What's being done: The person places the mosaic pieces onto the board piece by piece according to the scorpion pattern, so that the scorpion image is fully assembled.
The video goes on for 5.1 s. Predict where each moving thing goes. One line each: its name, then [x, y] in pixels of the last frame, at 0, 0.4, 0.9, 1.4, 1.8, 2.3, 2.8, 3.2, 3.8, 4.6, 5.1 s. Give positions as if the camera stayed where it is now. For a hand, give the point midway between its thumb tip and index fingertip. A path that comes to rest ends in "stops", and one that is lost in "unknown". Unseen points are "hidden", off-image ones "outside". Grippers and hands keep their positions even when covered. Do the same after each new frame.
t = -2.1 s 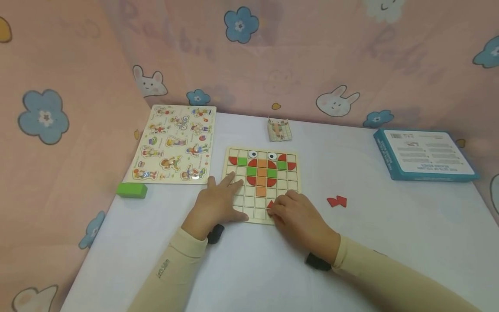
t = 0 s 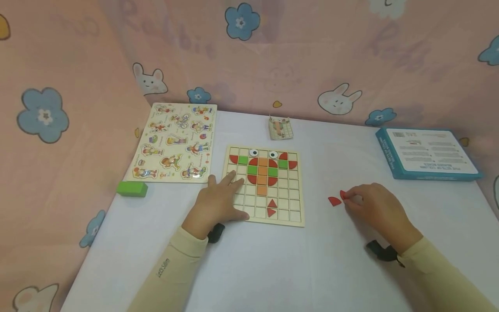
red quarter-circle mosaic piece: [344, 195] [346, 189] [345, 190] [341, 189] [336, 184] [260, 152] [243, 152] stops
red quarter-circle mosaic piece: [334, 201] [334, 201] [334, 201] [334, 201] [334, 201] [334, 201] [334, 201] [334, 201] [334, 201] [329, 202] [282, 200]
right hand: [350, 201] [353, 192] [353, 191] [348, 190] [338, 186] [268, 157] [253, 156] [260, 152] [334, 180] [333, 204] [287, 203]

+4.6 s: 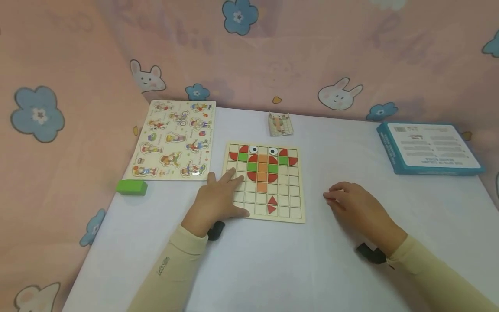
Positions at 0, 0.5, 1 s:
red quarter-circle mosaic piece: [330, 198] [283, 197] [261, 199]
right hand: [334, 200] [287, 200] [265, 201]

